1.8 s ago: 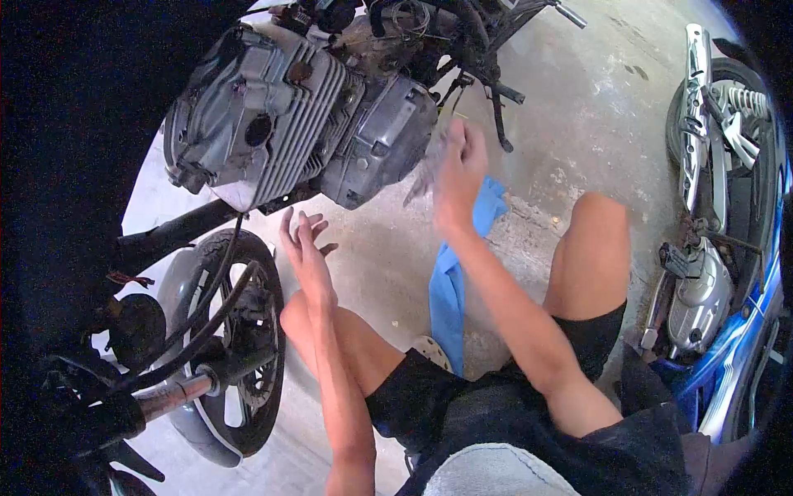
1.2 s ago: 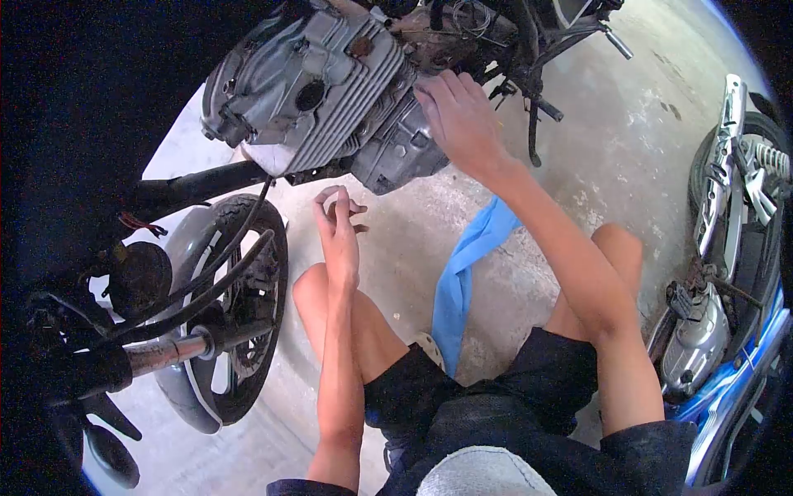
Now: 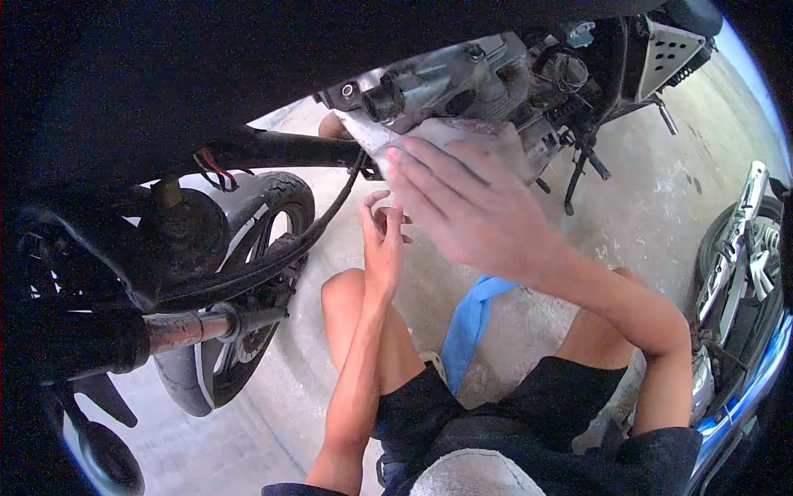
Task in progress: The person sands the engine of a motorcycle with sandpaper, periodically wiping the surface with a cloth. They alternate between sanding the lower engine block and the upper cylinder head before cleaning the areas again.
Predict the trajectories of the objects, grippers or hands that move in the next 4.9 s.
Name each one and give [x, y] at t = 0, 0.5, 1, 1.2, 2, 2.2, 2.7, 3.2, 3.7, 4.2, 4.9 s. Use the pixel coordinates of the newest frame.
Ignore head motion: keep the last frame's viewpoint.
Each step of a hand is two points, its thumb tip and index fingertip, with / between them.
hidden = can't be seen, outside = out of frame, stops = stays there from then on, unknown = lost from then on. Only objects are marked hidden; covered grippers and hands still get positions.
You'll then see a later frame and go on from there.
worn gray sandpaper sheet: [465, 143] [438, 168] [426, 172] [444, 179] [403, 153] [409, 156] [416, 160] [425, 161] [453, 144] [481, 146] [462, 189]
left hand: [390, 202]/[383, 194] [374, 192]/[367, 183] [363, 203]/[355, 194] [363, 206]/[355, 198] [366, 215]/[356, 205] [363, 214]/[354, 204] [369, 213]/[358, 203] [380, 208]/[368, 196] [384, 203]/[375, 196] [395, 205]/[384, 198] [376, 213]/[367, 205]
right hand: [420, 213]/[402, 174] [387, 211]/[375, 158] [361, 202]/[351, 148] [371, 217]/[357, 159] [347, 182]/[341, 128] [353, 195]/[344, 143] [356, 186]/[348, 137] [374, 197]/[356, 141] [423, 210]/[397, 164] [449, 211]/[423, 162] [398, 232]/[390, 175]

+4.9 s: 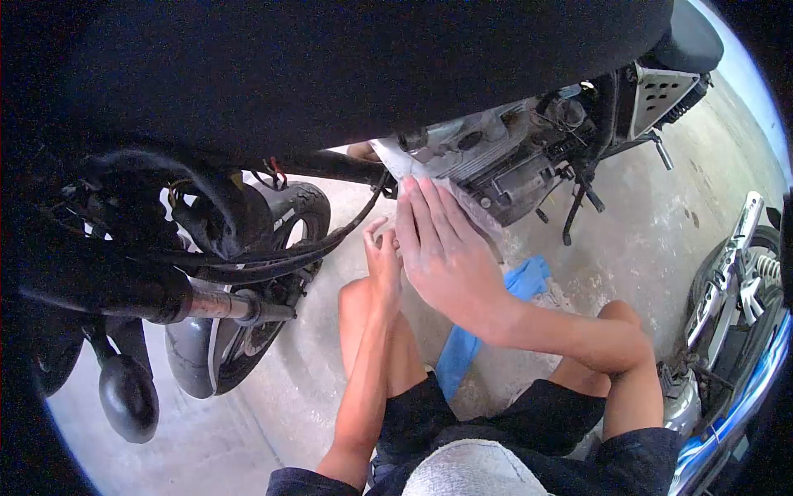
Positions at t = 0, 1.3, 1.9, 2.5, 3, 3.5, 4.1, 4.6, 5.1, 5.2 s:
worn gray sandpaper sheet: [465, 208] [492, 167] [485, 172] [479, 182] [504, 165] [481, 186] [567, 171] [547, 180] [532, 186] [543, 184]
left hand: [390, 227]/[382, 220] [388, 223]/[380, 218] [390, 236]/[383, 226] [401, 234]/[394, 223] [404, 233]/[398, 224] [406, 222]/[400, 212] [402, 220]/[397, 214] [402, 218]/[400, 214] [429, 216]/[435, 215] [424, 213]/[430, 212]
right hand: [412, 239]/[409, 192] [458, 221]/[444, 176] [456, 222]/[438, 187] [453, 227]/[448, 190] [502, 222]/[494, 184] [444, 236]/[432, 193] [579, 159]/[572, 145] [550, 192]/[549, 172] [515, 218]/[509, 182] [520, 214]/[517, 177]

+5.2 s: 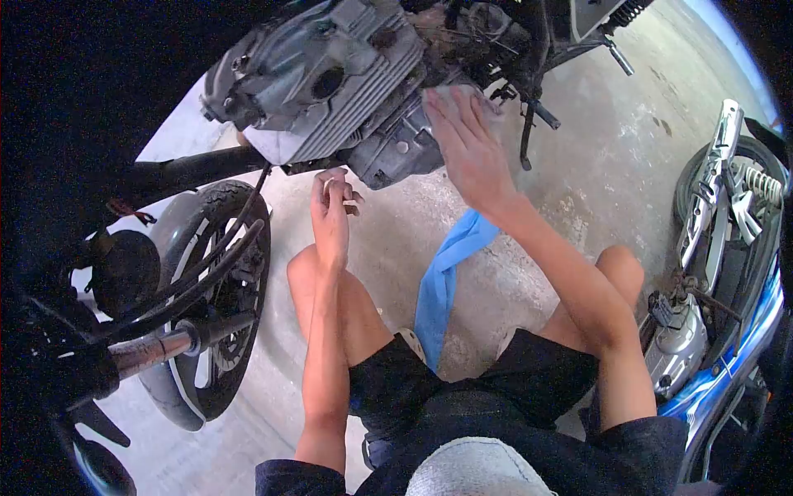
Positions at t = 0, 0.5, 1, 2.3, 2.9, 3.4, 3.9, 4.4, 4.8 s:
worn gray sandpaper sheet: [468, 109] [393, 169] [400, 158] [397, 149] [400, 158] [392, 147] [376, 159] [384, 252] [436, 244]
left hand: [337, 178]/[346, 175] [321, 184]/[327, 183] [306, 190]/[311, 187] [301, 198]/[309, 196] [312, 202]/[317, 197] [311, 200]/[315, 194] [314, 193]/[316, 190] [350, 242]/[357, 226] [422, 231]/[429, 228]
right hand: [448, 151]/[432, 109] [372, 207]/[353, 179] [369, 195]/[357, 161] [371, 192]/[356, 155] [377, 202]/[358, 173] [374, 188]/[354, 163] [375, 203]/[363, 179] [387, 255]/[379, 243] [475, 185]/[474, 180]

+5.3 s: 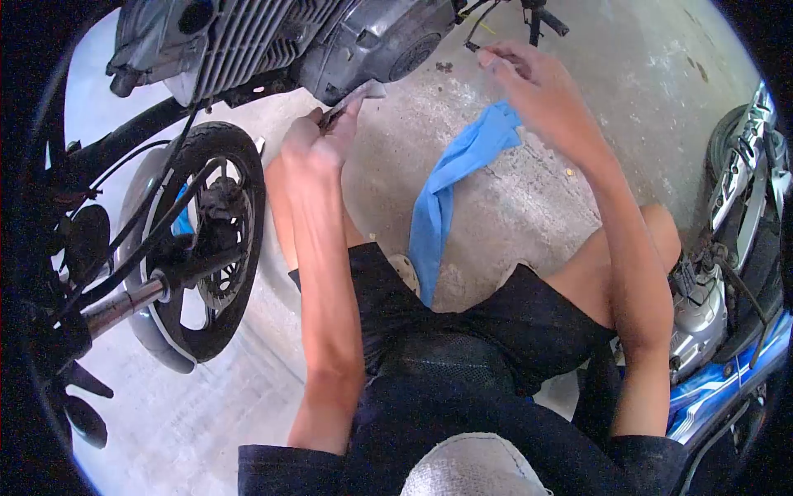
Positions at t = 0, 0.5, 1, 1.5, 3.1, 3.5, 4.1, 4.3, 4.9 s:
worn gray sandpaper sheet: [351, 102] [349, 102] [354, 94] [469, 52] [371, 97] [356, 94] [357, 102] [372, 104] [434, 26]
left hand: [317, 99]/[345, 84] [318, 102]/[336, 96] [308, 112]/[336, 88] [467, 74]/[469, 24] [320, 97]/[340, 91] [337, 103]/[307, 120] [304, 99]/[327, 92] [323, 125]/[342, 112] [365, 162]/[383, 148]
right hand: [492, 61]/[491, 54] [499, 58]/[497, 52] [504, 61]/[500, 57] [527, 55]/[520, 47] [413, 77]/[395, 69] [397, 78]/[384, 68] [410, 86]/[369, 68] [419, 73]/[374, 74] [389, 44]/[423, 6]

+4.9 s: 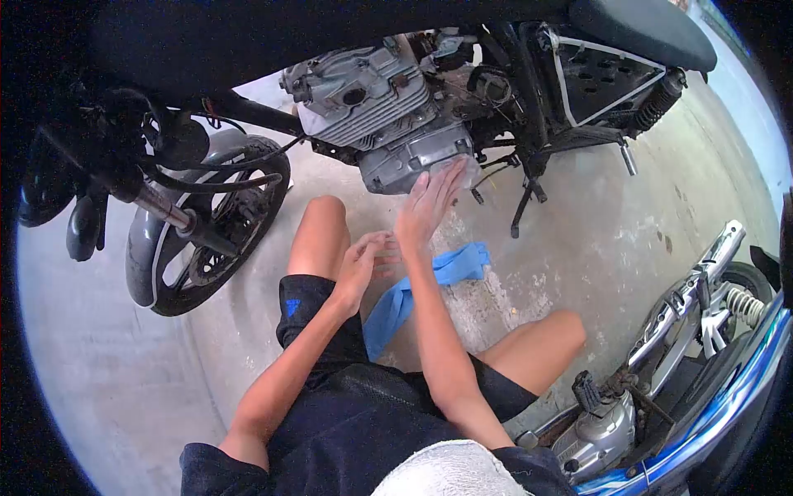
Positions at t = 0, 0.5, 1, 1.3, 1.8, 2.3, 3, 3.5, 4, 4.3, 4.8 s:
worn gray sandpaper sheet: [456, 174] [461, 168] [460, 168] [472, 163] [476, 158] [468, 155] [438, 152] [430, 142] stops
left hand: [379, 236]/[391, 234] [379, 238]/[390, 232] [366, 231]/[374, 226] [358, 232]/[364, 227] [360, 233]/[364, 225] [352, 237]/[356, 227] [352, 232]/[357, 223] [340, 237]/[346, 228] [343, 235]/[351, 227] [347, 238]/[354, 230] [332, 243]/[339, 236]
right hand: [427, 173]/[457, 158] [434, 169]/[462, 154] [433, 171]/[464, 158] [431, 171]/[461, 157] [437, 167]/[463, 155] [428, 161]/[454, 145] [395, 178]/[411, 150] [401, 190]/[396, 157] [401, 178]/[404, 149] [414, 170]/[404, 155] [402, 170]/[401, 165]

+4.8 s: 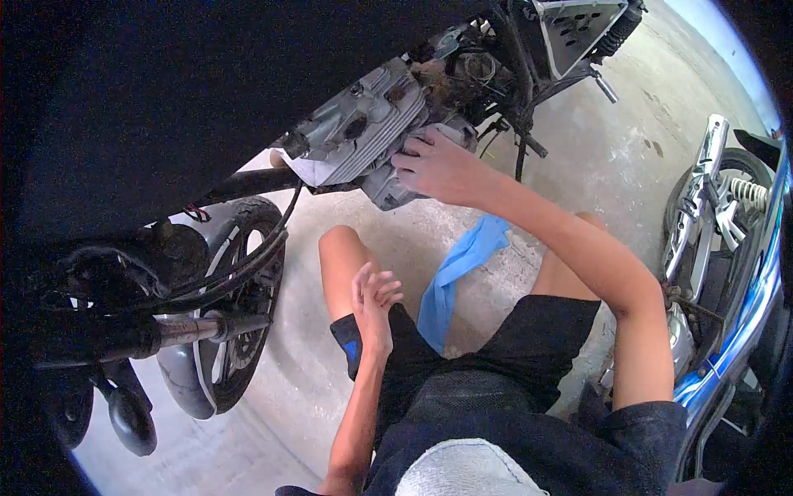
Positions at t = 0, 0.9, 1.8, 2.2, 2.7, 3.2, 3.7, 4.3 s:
worn gray sandpaper sheet: [434, 143] [435, 140] [398, 177] [406, 175] [417, 262] [384, 217] [371, 196] [380, 206]
left hand: [372, 280]/[372, 268] [355, 287]/[355, 271] [370, 294]/[367, 278] [370, 289]/[370, 274] [392, 244]/[399, 242] [394, 216]/[376, 206] [392, 213]/[379, 190] [400, 216]/[385, 197]
right hand: [417, 183]/[413, 177] [421, 177]/[417, 170] [396, 211]/[393, 199] [403, 222]/[379, 204] [415, 241]/[409, 234] [468, 136]/[480, 123] [470, 134]/[464, 133] [484, 132]/[472, 131]

